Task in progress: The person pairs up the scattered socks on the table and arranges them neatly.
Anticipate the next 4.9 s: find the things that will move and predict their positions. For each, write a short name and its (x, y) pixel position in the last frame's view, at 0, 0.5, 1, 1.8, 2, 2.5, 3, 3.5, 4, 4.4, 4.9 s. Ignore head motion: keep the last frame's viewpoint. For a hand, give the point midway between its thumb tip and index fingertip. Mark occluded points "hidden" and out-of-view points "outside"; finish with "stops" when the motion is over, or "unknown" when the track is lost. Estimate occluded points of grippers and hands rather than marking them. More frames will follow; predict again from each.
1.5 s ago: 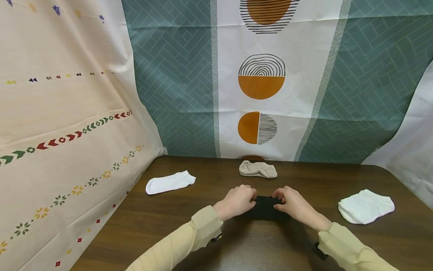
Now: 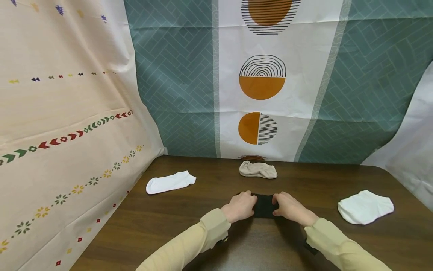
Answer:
black sock: (264, 206) (263, 200) (262, 197) (261, 190) (260, 189) (261, 187) stops
left hand: (251, 208) (251, 203) (250, 200) (249, 194) (249, 193) (249, 191) (249, 191) (249, 191) (250, 189) (260, 190) (273, 194)
right hand: (272, 210) (271, 205) (270, 201) (269, 194) (269, 193) (269, 191) (269, 191) (268, 191) (274, 184) (285, 184) (306, 182)

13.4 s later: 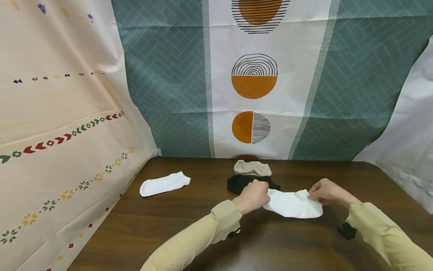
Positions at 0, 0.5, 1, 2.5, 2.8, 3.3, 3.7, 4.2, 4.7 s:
white ankle sock: (292, 204) (280, 205) (265, 207) (259, 208) (259, 208) (260, 208) (261, 208) (260, 208) (257, 207)
left hand: (263, 197) (250, 198) (240, 199) (231, 203) (231, 204) (231, 204) (231, 204) (231, 199) (218, 192)
right hand: (308, 199) (296, 200) (285, 201) (277, 204) (278, 204) (278, 206) (278, 206) (278, 201) (272, 196)

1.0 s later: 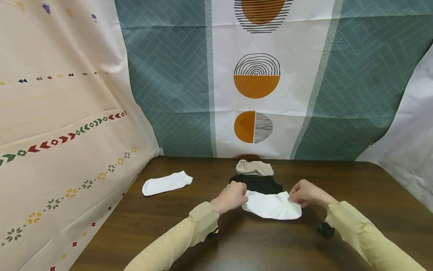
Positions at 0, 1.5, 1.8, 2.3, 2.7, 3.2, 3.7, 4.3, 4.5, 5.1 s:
left hand: (242, 198) (233, 203) (233, 203) (233, 203) (233, 203) (233, 199) (221, 192) (202, 185) (197, 184) (179, 183)
right hand: (288, 201) (280, 204) (280, 204) (281, 205) (281, 206) (280, 200) (274, 196) (257, 187) (248, 184) (224, 181)

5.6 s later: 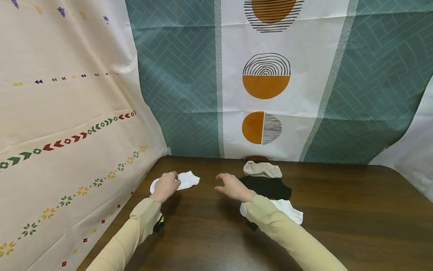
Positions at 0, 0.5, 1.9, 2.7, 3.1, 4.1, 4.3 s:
white ankle sock: (181, 181) (181, 181) (180, 181) (187, 182) stops
left hand: (174, 182) (167, 186) (165, 194) (169, 194) (168, 189) (157, 189) (158, 189)
right hand: (214, 183) (199, 189) (190, 191) (195, 199) (201, 191) (206, 192) (206, 192)

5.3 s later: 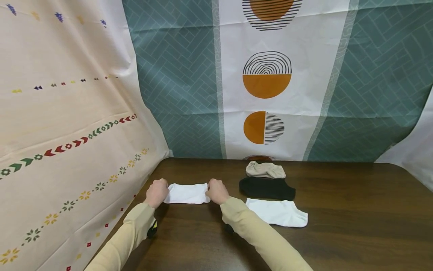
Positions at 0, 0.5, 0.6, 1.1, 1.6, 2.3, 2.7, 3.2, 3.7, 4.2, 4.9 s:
white ankle sock: (187, 193) (188, 196) (187, 197) (188, 197) (190, 195) (192, 194) (194, 193) (196, 191) (203, 190) (208, 188) (216, 186)
left hand: (164, 191) (165, 190) (165, 190) (165, 190) (167, 188) (170, 186) (172, 183) (175, 182) (181, 180) (187, 177) (197, 176)
right hand: (207, 194) (203, 196) (203, 196) (204, 193) (206, 190) (208, 188) (209, 186) (212, 184) (218, 183) (222, 180) (230, 177)

